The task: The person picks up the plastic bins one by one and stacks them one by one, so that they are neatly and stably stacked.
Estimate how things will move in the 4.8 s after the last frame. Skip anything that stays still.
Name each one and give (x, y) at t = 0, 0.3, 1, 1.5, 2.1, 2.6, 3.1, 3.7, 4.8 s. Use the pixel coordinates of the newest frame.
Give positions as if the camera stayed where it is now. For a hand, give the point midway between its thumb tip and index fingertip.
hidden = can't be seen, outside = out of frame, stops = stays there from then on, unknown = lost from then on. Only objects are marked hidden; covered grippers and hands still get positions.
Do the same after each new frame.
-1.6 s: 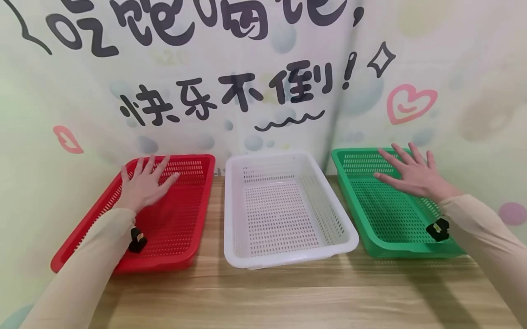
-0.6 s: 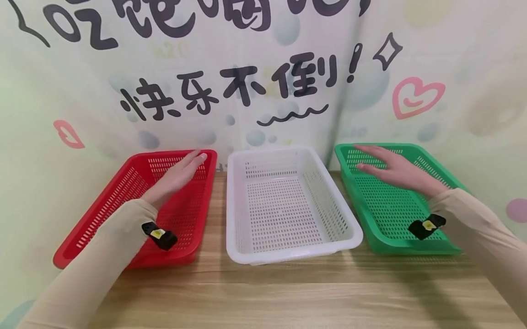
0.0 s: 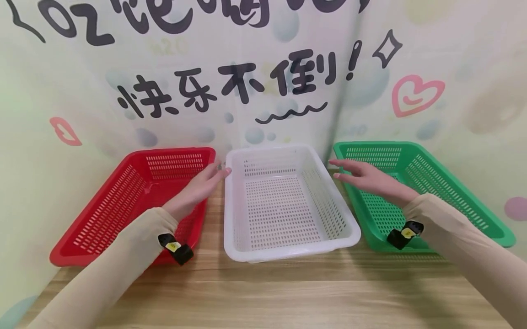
white plastic basket: (285, 202) (285, 202) (283, 202) (284, 199) (288, 195) (295, 184) (303, 183) (318, 178) (340, 164)
left hand: (225, 165) (235, 177) (238, 189) (230, 186) (230, 182) (233, 174) (240, 169) (249, 164) (269, 153)
right hand: (330, 170) (326, 174) (328, 183) (334, 184) (339, 179) (347, 167) (359, 166) (375, 162) (403, 151)

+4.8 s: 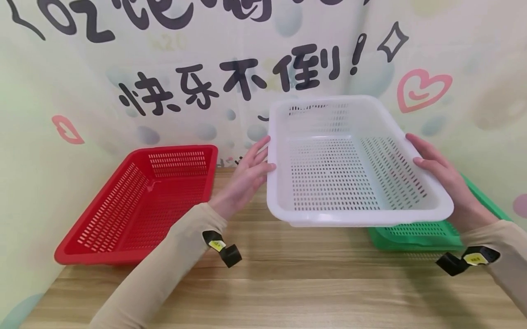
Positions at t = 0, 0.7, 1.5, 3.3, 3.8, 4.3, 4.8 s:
white plastic basket: (344, 161) (367, 162) (393, 163) (419, 186) (417, 186) (410, 188) (410, 188)
left hand: (271, 149) (290, 148) (315, 146) (359, 161) (355, 167) (337, 173) (314, 172)
right hand: (409, 147) (431, 146) (459, 145) unknown

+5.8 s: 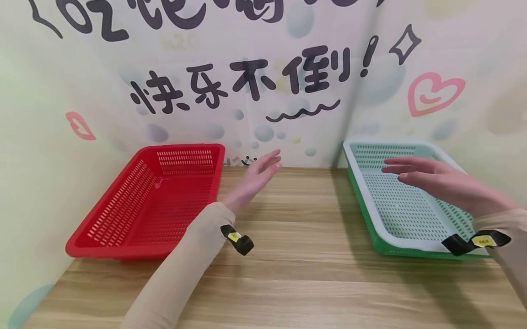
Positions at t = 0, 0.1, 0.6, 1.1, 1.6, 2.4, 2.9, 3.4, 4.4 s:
left hand: (279, 157) (275, 157) (256, 151) (230, 153) (219, 154) (203, 155) (185, 157) (161, 156) (108, 176)
right hand: (391, 170) (387, 170) (362, 164) (335, 161) (313, 166) (273, 177) (238, 184) (213, 191) (208, 194)

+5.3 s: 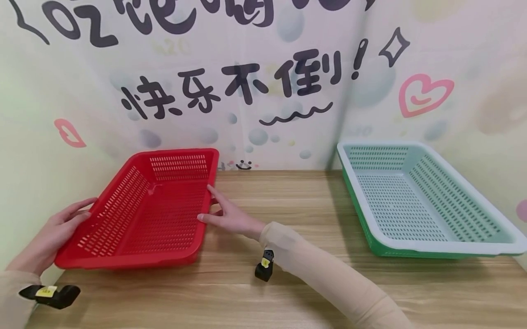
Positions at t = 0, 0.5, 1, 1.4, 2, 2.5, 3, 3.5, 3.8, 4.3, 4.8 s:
red plastic basket: (153, 207) (153, 208) (157, 207) (163, 205) (179, 199) (192, 196) (206, 194) (221, 193) (231, 192) (249, 193) (266, 190)
left hand: (98, 203) (98, 203) (98, 204) (102, 202) (118, 198) (130, 194) (146, 190) (161, 189) (172, 188) (190, 188) (206, 185)
right hand: (202, 199) (204, 201) (210, 198) (219, 195) (234, 188) (246, 183) (259, 181) (272, 182) (284, 183) (303, 184) (322, 182)

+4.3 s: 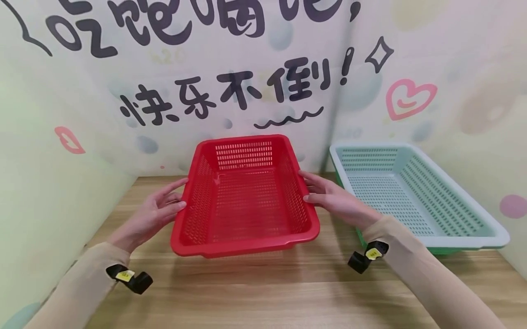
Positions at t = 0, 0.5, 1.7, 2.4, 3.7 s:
red plastic basket: (245, 195) (261, 191) (303, 181) (323, 169) (367, 163)
left hand: (188, 191) (203, 188) (237, 173) (251, 159) (291, 150)
right hand: (297, 186) (315, 183) (357, 174) (382, 156) (432, 151)

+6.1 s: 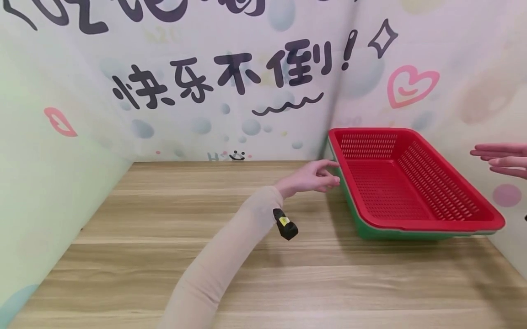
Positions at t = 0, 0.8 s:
left hand: (338, 174) (310, 185)
right hand: (478, 151) (425, 159)

